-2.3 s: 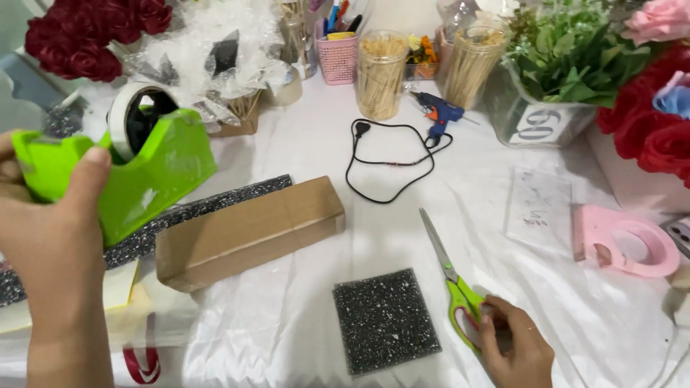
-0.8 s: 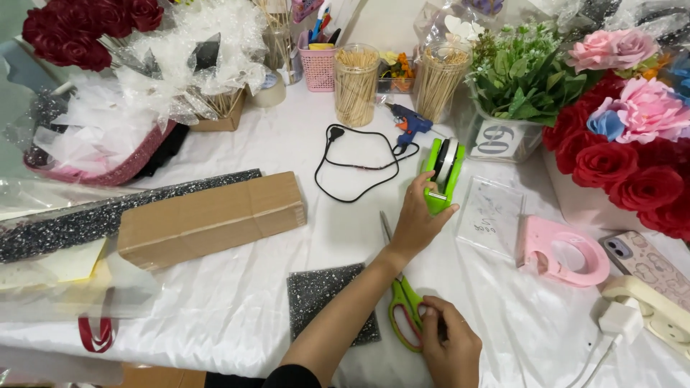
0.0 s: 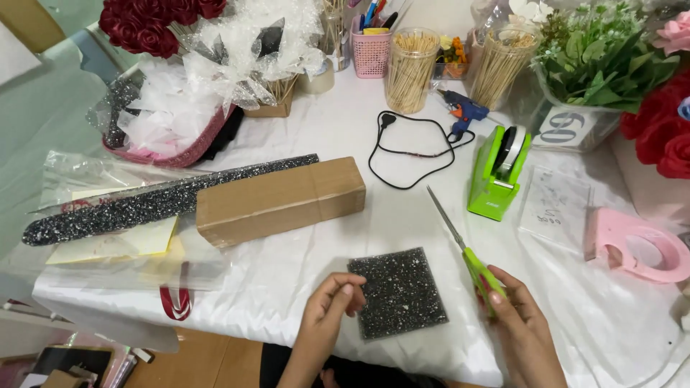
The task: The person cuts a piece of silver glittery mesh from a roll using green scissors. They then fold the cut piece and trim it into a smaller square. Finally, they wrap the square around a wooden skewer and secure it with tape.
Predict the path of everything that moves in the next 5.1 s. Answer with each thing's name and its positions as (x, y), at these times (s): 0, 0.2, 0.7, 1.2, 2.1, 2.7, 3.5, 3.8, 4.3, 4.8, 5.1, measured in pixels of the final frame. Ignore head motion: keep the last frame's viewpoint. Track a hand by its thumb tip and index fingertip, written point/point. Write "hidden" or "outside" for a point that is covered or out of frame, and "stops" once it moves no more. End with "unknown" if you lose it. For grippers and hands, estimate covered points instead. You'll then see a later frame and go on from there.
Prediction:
green-handled scissors: (472, 262) (448, 263) (460, 252) stops
stack of glittery mesh squares: (397, 292) (397, 292) (397, 292) (384, 292) (409, 228) (410, 234) (404, 240) (403, 239) (396, 220) stops
single glittery mesh piece: hidden hidden hidden hidden hidden hidden hidden hidden hidden (405, 137) (390, 157)
left hand: (349, 287)/(365, 284) (372, 307)/(386, 300) (323, 265)/(338, 259) (385, 146)/(399, 139) (394, 150)/(406, 144) (366, 141)/(392, 134) (333, 137)/(369, 123) (333, 137)/(368, 123) (366, 149)/(400, 148) (357, 137)/(409, 142) (345, 134)/(405, 138)
right hand: (493, 295)/(490, 269) (497, 290)/(472, 267) (476, 296)/(473, 266) (403, 280)/(421, 239) (409, 203)/(407, 191) (411, 206)/(407, 203) (403, 229)/(391, 212) (398, 228)/(394, 219) (446, 181)/(446, 191) (408, 156)/(402, 152) (416, 179)/(405, 176)

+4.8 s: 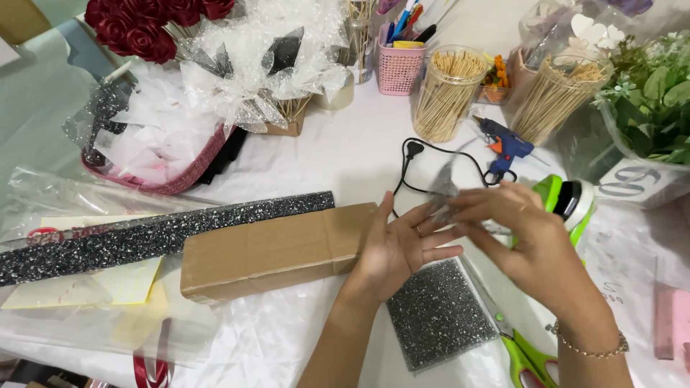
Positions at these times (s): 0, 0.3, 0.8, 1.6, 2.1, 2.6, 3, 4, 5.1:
single glittery mesh piece: (458, 205) (433, 223) (454, 232) (436, 191) (440, 224) (438, 230) (441, 225) (443, 237) (388, 219)
left hand: (391, 192)/(453, 198) (378, 189)/(450, 196) (430, 223)/(467, 228) (421, 208)/(440, 203) (428, 215)/(441, 217) (418, 223)/(414, 244) (459, 234)/(465, 218) (444, 224)/(450, 231) (401, 214)/(399, 205)
right hand: (460, 230)/(452, 224) (469, 261)/(452, 252) (486, 234)/(485, 231) (447, 220)/(448, 207) (466, 222)/(462, 207) (469, 229)/(465, 234) (472, 225)/(474, 220) (480, 239)/(468, 233) (489, 79)/(472, 74)

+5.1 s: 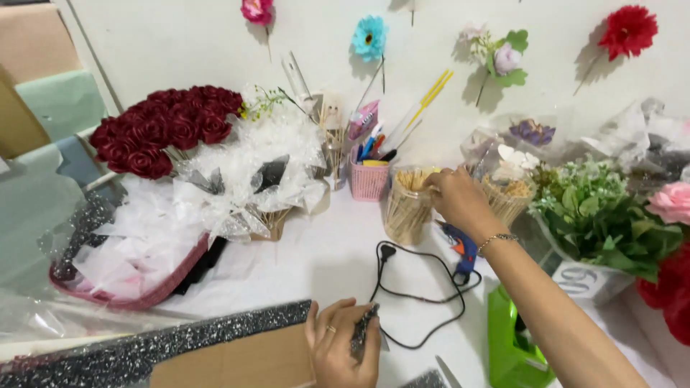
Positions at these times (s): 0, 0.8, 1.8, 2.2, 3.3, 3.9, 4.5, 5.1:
single glittery mesh piece: (364, 327) (376, 327) (433, 369) (440, 380) (412, 354) (488, 368) stops
wooden skewer: hidden hidden (516, 367) (520, 366) (453, 279) (526, 293) stops
left hand: (375, 320)/(373, 311) (386, 323)/(384, 310) (449, 370)/(433, 358) (454, 382)/(444, 365) (426, 342)/(430, 349) (493, 347)/(498, 350) (498, 350)/(501, 355) (501, 353)/(500, 357)
right hand: (439, 194)/(425, 189) (462, 168)/(462, 161) (473, 366)/(467, 363) (481, 372)/(468, 367) (558, 347)/(557, 340) (536, 344)/(552, 324) (540, 366)/(551, 360) (530, 387)/outside

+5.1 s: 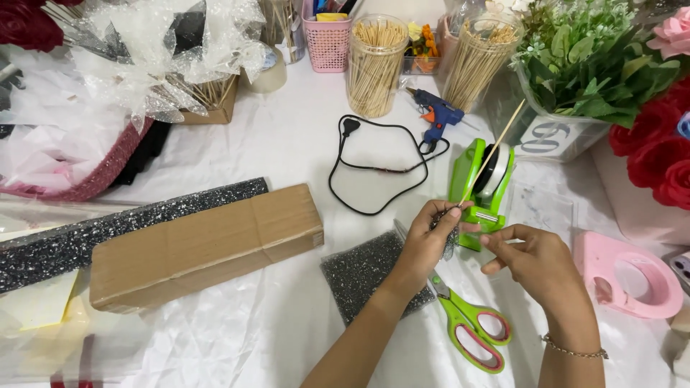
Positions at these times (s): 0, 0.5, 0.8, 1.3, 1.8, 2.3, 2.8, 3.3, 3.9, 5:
single glittery mesh piece: (443, 226) (444, 227) (435, 218) (399, 236) (394, 240) (402, 244) (391, 239) (395, 244) (400, 274) (414, 308)
wooden skewer: (492, 152) (499, 154) (507, 158) (486, 207) (483, 208) (478, 193) (475, 184) (494, 202) (514, 245) (514, 222)
strip of clear tape: (483, 230) (486, 235) (474, 247) (433, 247) (422, 245) (430, 238) (419, 231) (425, 245) hidden hidden
left hand: (458, 210)/(458, 214) (460, 213)/(461, 216) (456, 210)/(460, 209) (411, 239)/(416, 237) (410, 238)/(413, 238) (420, 243)/(421, 244) (406, 229)/(411, 234) (416, 240)/(418, 248) (420, 257)/(420, 269) (436, 286)/(446, 312)
right hand: (483, 238)/(487, 250) (490, 240)/(491, 251) (480, 251)/(485, 264) (439, 253)/(446, 262) (428, 249)/(429, 253) (434, 241)/(437, 244) (429, 241)/(429, 225) (432, 253)/(428, 231) (437, 264)/(432, 266) (449, 283)/(439, 280)

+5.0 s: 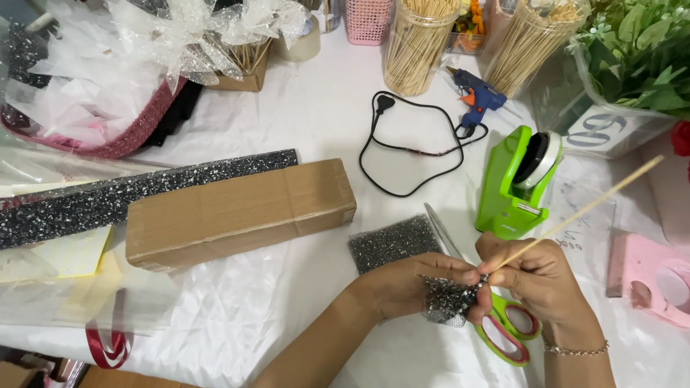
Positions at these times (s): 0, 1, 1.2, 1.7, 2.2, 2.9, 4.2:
single glittery mesh piece: (451, 297) (452, 266) (455, 270) (440, 296) (459, 270) (445, 285) (436, 253)
wooden skewer: (574, 218) (551, 195) (573, 224) (579, 250) (541, 194) (579, 225) (548, 223)
left hand: (478, 278)/(485, 304) (466, 253)/(472, 257) (463, 253)/(472, 276) (469, 269)/(474, 288) (421, 210)/(440, 205) (471, 253)/(478, 283) (451, 239)/(450, 242)
right hand: (491, 275)/(479, 272) (473, 250)/(473, 246) (480, 265)/(486, 279) (484, 279)/(474, 267) (481, 252)/(502, 273) (491, 267)/(484, 247) (470, 250)/(462, 238)

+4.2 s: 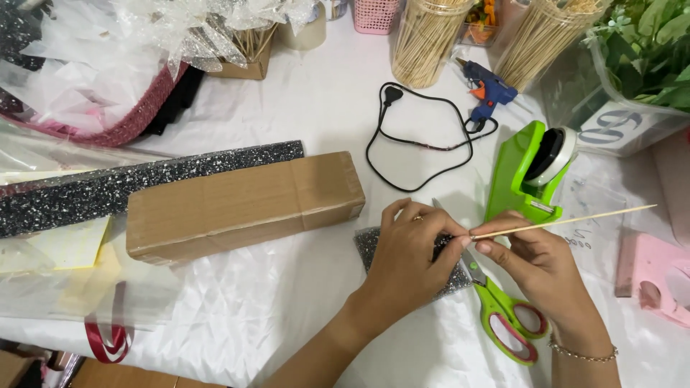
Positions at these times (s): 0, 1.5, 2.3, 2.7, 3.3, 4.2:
single glittery mesh piece: (446, 250) (464, 256) (448, 273) (445, 259) (449, 270) (451, 265)
wooden skewer: (564, 221) (583, 234) (564, 233) (565, 233) (579, 232) (560, 207)
left hand: (464, 236)/(462, 239) (481, 245)/(462, 241) (472, 265)/(472, 269) (471, 274)/(463, 252) (417, 199)/(430, 200) (467, 252)/(462, 254)
right hand: (480, 247)/(473, 235) (477, 252)/(476, 252) (483, 263)/(472, 249) (480, 255)/(468, 256) (482, 257)/(479, 257) (476, 248)/(476, 253)

